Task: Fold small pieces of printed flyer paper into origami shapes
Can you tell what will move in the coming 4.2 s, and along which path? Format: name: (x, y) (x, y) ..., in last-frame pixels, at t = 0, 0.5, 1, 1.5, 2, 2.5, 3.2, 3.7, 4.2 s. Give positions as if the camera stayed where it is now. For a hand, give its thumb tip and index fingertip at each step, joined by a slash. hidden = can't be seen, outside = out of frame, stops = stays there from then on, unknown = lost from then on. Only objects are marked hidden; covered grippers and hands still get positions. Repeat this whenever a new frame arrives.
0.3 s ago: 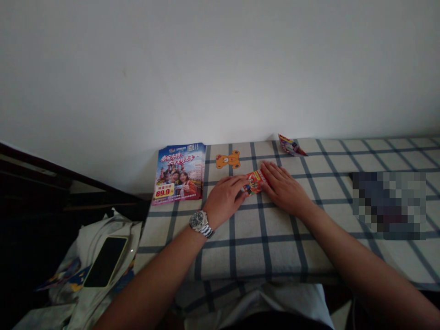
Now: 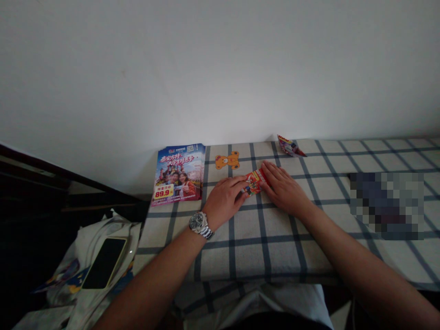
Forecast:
red and white folded flyer paper: (252, 182) (250, 177) (249, 177) (249, 178) (248, 178) (246, 176) stops
left hand: (246, 194)/(251, 186) (248, 196)/(251, 184) (249, 195)/(252, 185) (247, 187)/(251, 182) (239, 188)/(255, 172) (234, 181)/(236, 174) (246, 195)/(249, 180) stops
right hand: (262, 184)/(260, 165) (261, 189)/(254, 173) (260, 190)/(253, 174) (263, 186)/(264, 182) (261, 189)/(258, 182) (263, 190)/(257, 182) (263, 190)/(259, 182) (264, 195)/(258, 181) (264, 192)/(259, 186)

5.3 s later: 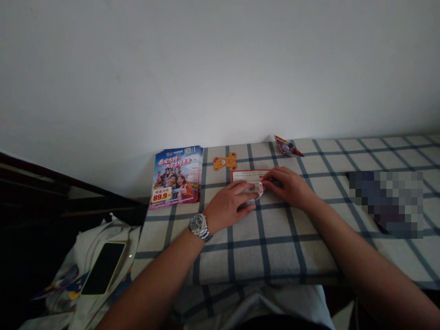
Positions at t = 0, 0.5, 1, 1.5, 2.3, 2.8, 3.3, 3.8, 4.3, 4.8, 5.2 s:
left hand: (254, 206)/(260, 198) (252, 203)/(258, 197) (253, 205)/(261, 196) (250, 202)/(257, 192) (247, 202)/(255, 192) (247, 205)/(254, 195) (247, 205)/(255, 197) (247, 205)/(254, 197) (247, 204)/(254, 197) (245, 201)/(254, 196) (245, 200)/(255, 193)
right hand: (265, 184)/(264, 182) (261, 181)/(263, 181) (260, 180)/(263, 179) (260, 182)/(258, 176) (260, 191)/(250, 185) stops

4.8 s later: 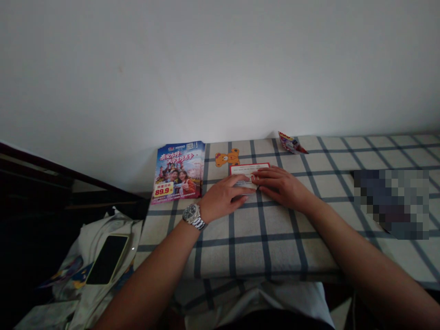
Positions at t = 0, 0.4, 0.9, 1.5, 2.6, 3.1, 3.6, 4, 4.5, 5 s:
left hand: (246, 198)/(256, 193) (246, 197)/(257, 190) (249, 198)/(256, 190) (250, 204)/(259, 193) (254, 210)/(260, 196) stops

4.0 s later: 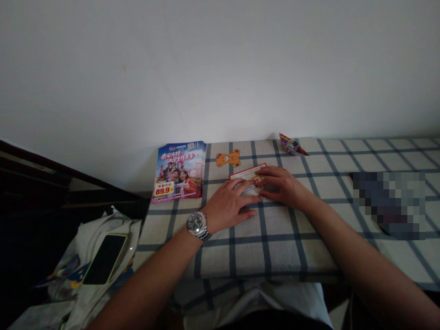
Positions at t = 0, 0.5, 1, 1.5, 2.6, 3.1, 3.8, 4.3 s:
right hand: (261, 192)/(259, 186) (263, 192)/(258, 186) (262, 190)/(257, 186) (262, 188)/(256, 186) (263, 187)/(256, 185) (265, 184)/(257, 183) (263, 182)/(258, 178) (265, 180)/(259, 178)

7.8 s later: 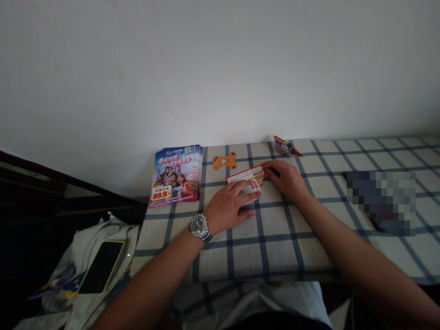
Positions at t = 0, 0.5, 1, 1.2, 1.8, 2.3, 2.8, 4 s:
left hand: (254, 212)/(260, 194) (254, 212)/(260, 194) (255, 213)/(261, 193) (255, 213)/(261, 194) (254, 209)/(258, 194) (252, 208)/(257, 196) (251, 205)/(253, 187) (252, 204)/(252, 187)
right hand: (268, 171)/(262, 170) (265, 174)/(261, 171) (263, 177)/(263, 177) (263, 178)/(263, 178) (262, 183)/(261, 180) (259, 189)/(259, 182) (258, 193)/(258, 181) (258, 194)/(256, 178)

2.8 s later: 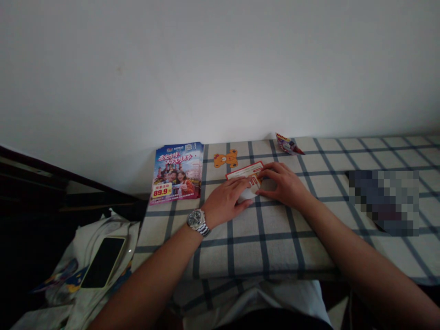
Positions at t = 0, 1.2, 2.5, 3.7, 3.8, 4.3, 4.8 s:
right hand: (258, 191)/(259, 179) (259, 192)/(257, 177) (264, 186)/(257, 184) (267, 174)/(258, 167) (267, 173)/(258, 167) (267, 172)/(258, 165) (262, 174)/(258, 163)

